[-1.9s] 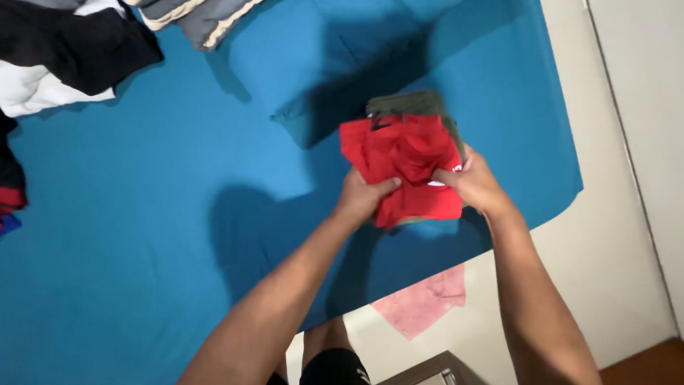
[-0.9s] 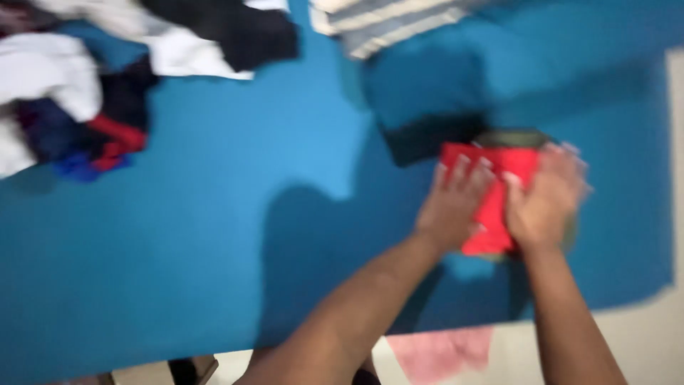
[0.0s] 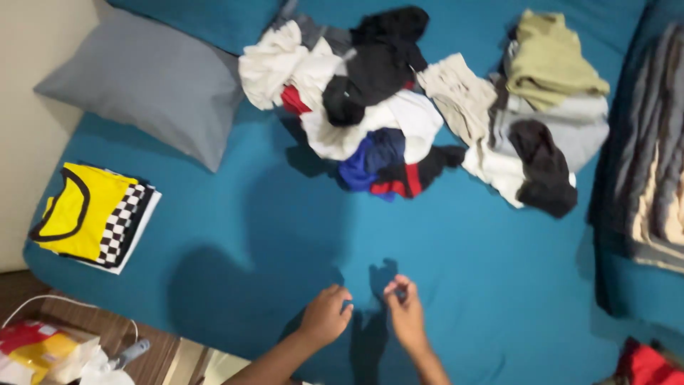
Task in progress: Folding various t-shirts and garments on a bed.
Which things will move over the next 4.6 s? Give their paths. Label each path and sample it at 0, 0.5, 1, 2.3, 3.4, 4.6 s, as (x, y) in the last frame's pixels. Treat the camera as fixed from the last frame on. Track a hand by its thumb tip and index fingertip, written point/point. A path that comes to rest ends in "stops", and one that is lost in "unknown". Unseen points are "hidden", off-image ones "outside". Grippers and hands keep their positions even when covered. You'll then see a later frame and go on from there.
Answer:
black garment with gray patch: (369, 79) (369, 79) (355, 77) (300, 94) stops
left hand: (351, 307)/(348, 300) (311, 277)/(309, 273) (316, 270)/(314, 269) (313, 197)/(318, 202) unknown
right hand: (390, 291)/(395, 279) (365, 151)/(362, 136) (342, 131)/(334, 107) (382, 115)/(387, 96) unknown

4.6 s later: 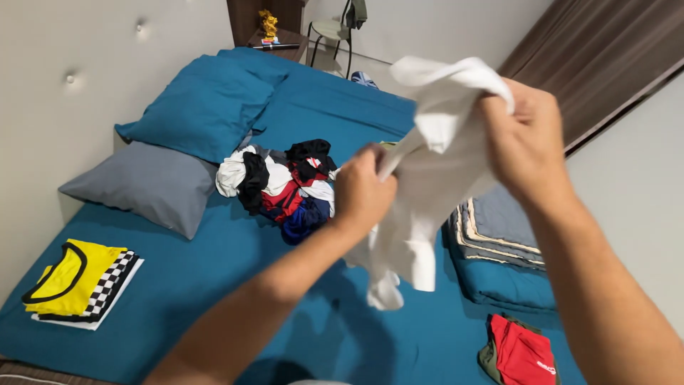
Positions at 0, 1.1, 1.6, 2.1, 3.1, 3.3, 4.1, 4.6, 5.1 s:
white t-shirt: (422, 176) (412, 197) (386, 175) (363, 252) (355, 284) (351, 328) (348, 313) (360, 295) (360, 295)
left hand: (386, 171)/(388, 158) (241, 138)/(238, 130) (248, 99)/(252, 92) (234, 164)/(233, 160) (232, 373)/(255, 353) outside (292, 284)/(287, 283) (322, 362)/(325, 337) (324, 305)/(312, 286)
right hand: (483, 101)/(470, 118) (609, 117)/(605, 116) (553, 171)/(545, 166) (535, 233)/(529, 230) outside/(474, 370) outside (430, 329)/(440, 334) (364, 366)/(373, 350) (434, 346)/(457, 346)

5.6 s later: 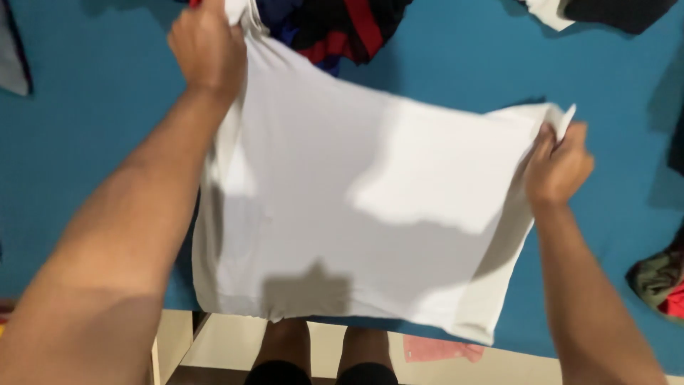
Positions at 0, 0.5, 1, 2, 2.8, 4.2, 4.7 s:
white t-shirt: (358, 203) (354, 181) (354, 181) (317, 186) (303, 204) (311, 176) (337, 183)
left hand: (225, 23)/(221, 13) (278, 137)/(216, 97) (284, 284)/(279, 241) (184, 295)/(165, 291) (155, 192)/(155, 190) (88, 136)/(57, 126) (157, 245)/(125, 233)
right hand: (551, 126)/(558, 136) (434, 159)/(468, 130) (523, 257)/(560, 238) (454, 316)/(459, 312) (308, 247)/(306, 230) outside (240, 278)/(244, 243)

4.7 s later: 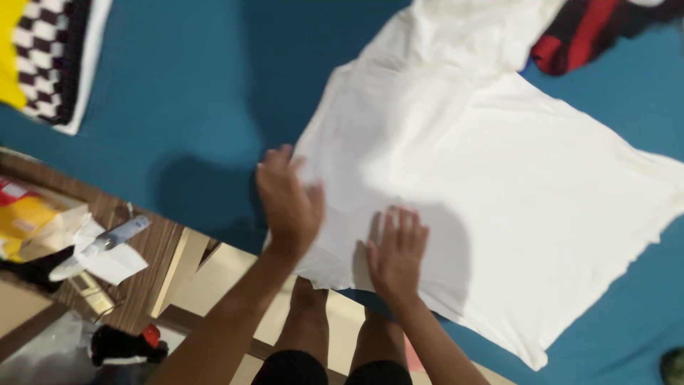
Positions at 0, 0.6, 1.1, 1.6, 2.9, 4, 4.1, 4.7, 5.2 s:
white t-shirt: (460, 187) (460, 187) (462, 177) (446, 178) (480, 171) (480, 182) (482, 186) (473, 186) (491, 185)
left hand: (321, 184)/(301, 163) (374, 219)/(374, 172) (410, 315)/(416, 294) (272, 258)/(246, 248) (323, 135)/(297, 137) (280, 197)/(270, 181) (283, 196)/(276, 183) (285, 195)/(273, 182) (450, 294)/(458, 251)
right hand: (369, 241)/(391, 212) (538, 298)/(579, 286) (559, 354)/(565, 360) (521, 337)/(527, 345) (638, 314)/(630, 311) (568, 319)/(561, 319) (563, 320)/(555, 320) (566, 326)/(563, 333) (471, 296)/(503, 268)

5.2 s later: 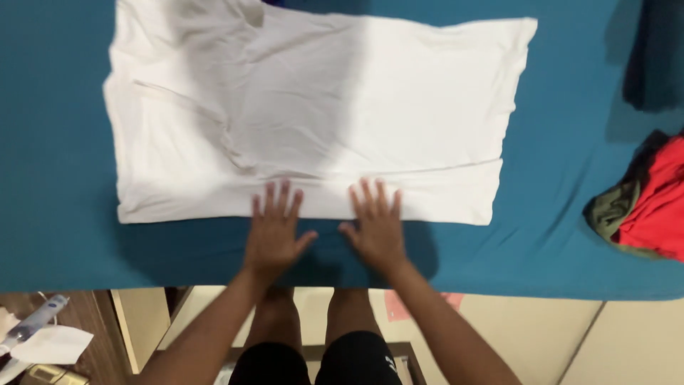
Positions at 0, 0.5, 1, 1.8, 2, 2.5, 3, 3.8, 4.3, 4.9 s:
white t-shirt: (315, 120) (315, 120) (291, 102) (294, 99) (313, 97) (319, 109) (325, 123) (325, 123) (325, 123) (336, 143)
left hand: (314, 233)/(299, 190) (165, 234)/(113, 210) (144, 219)/(135, 226) (93, 211)/(86, 213) (157, 188)/(174, 184) (152, 191)/(166, 196) (208, 220)/(173, 186) (354, 115)/(342, 53) (312, 59)/outside outside
right hand: (340, 225)/(353, 187) (472, 186)/(499, 171) (168, 145)/(160, 102) (173, 134)/(181, 98) (155, 126)/(165, 110) (225, 193)/(212, 193) (206, 211)/(181, 178) (348, 124)/(352, 75) (506, 35)/outside (490, 81)/(499, 78)

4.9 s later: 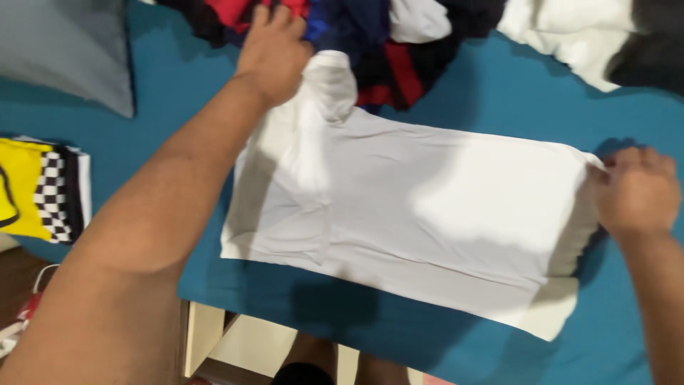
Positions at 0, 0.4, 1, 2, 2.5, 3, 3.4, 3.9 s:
white t-shirt: (401, 209) (399, 216) (388, 217) (386, 241) (378, 242) (380, 241) (369, 237) (368, 242)
left hand: (292, 71)/(295, 51) (252, 151)/(257, 148) (228, 227)/(235, 227) (226, 143)/(226, 143) (247, 160)/(242, 166) (252, 149)/(244, 138) (245, 162)/(252, 163) (246, 162)/(257, 167)
right hand: (597, 173)/(611, 172) (616, 231)/(624, 230) (604, 255)/(610, 256) (289, 258)/(284, 231) (290, 261)/(285, 232) (294, 269)/(289, 232) (274, 282)/(276, 256) (345, 234)/(339, 234)

